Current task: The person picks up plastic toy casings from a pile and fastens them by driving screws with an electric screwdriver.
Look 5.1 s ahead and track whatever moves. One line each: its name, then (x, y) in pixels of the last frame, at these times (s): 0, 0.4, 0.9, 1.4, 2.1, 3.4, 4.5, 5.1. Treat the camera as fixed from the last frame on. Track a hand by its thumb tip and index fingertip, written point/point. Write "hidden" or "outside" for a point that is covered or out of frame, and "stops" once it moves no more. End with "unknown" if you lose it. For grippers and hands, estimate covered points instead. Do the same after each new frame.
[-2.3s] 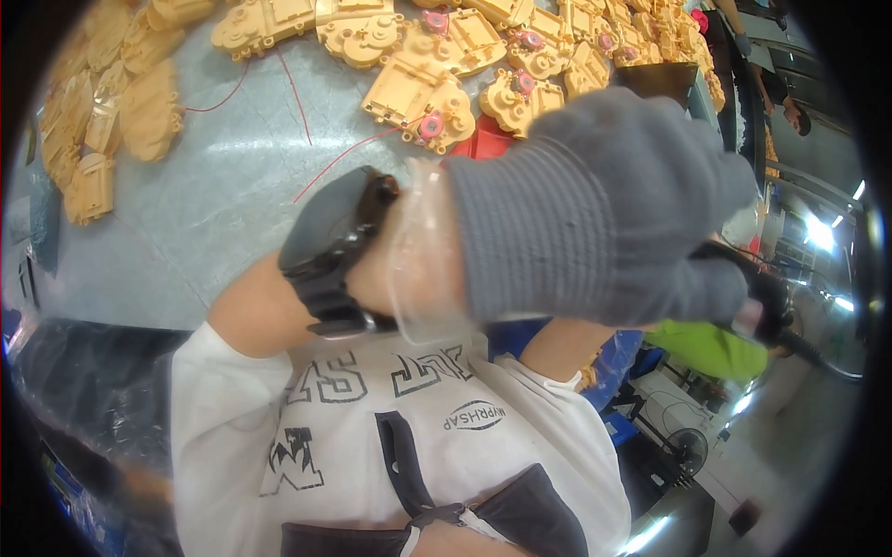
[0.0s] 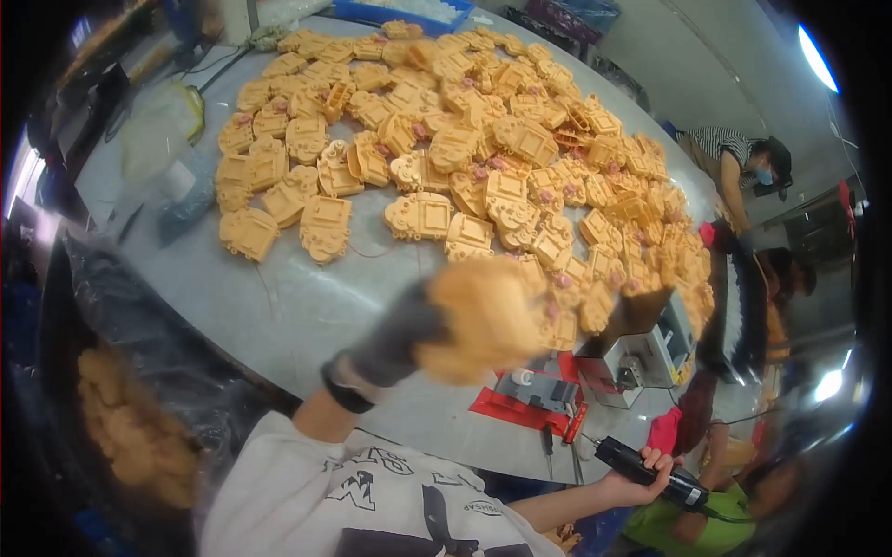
black electric screwdriver: (649, 472) (632, 452) (635, 462) (653, 466) (685, 398) (650, 420) (645, 416) (668, 412)
yellow plastic toy casing: (325, 227) (325, 220) (565, 375) (556, 371) (551, 378) stops
left hand: (445, 306)/(480, 278) (338, 237)/(314, 198) (536, 407)/(571, 384) (524, 394)/(562, 384) (517, 414)/(547, 374) (509, 397)/(543, 372) stops
right hand: (670, 466)/(680, 455) (648, 443)/(660, 431) (648, 456)/(662, 446) (669, 461)/(682, 452) (670, 376)/(691, 372) (621, 403)/(656, 393) (606, 397)/(639, 391) (658, 393)/(685, 384)

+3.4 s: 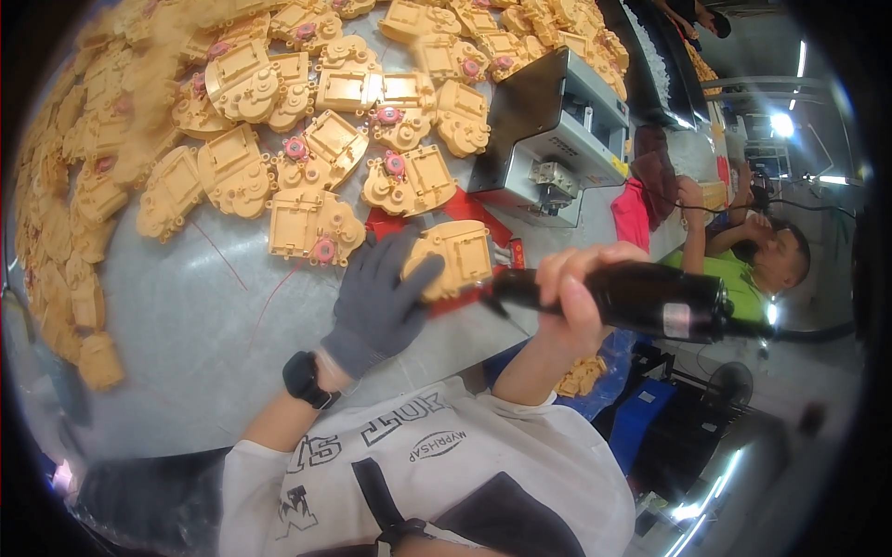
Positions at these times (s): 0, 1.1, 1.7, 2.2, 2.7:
black electric screwdriver: (620, 297) (611, 296) (644, 269) (573, 343) (562, 331)
right hand: (565, 280)/(616, 249) (536, 283)/(586, 253) (619, 244)/(656, 214) (496, 325)/(555, 294) (456, 324)/(511, 289)

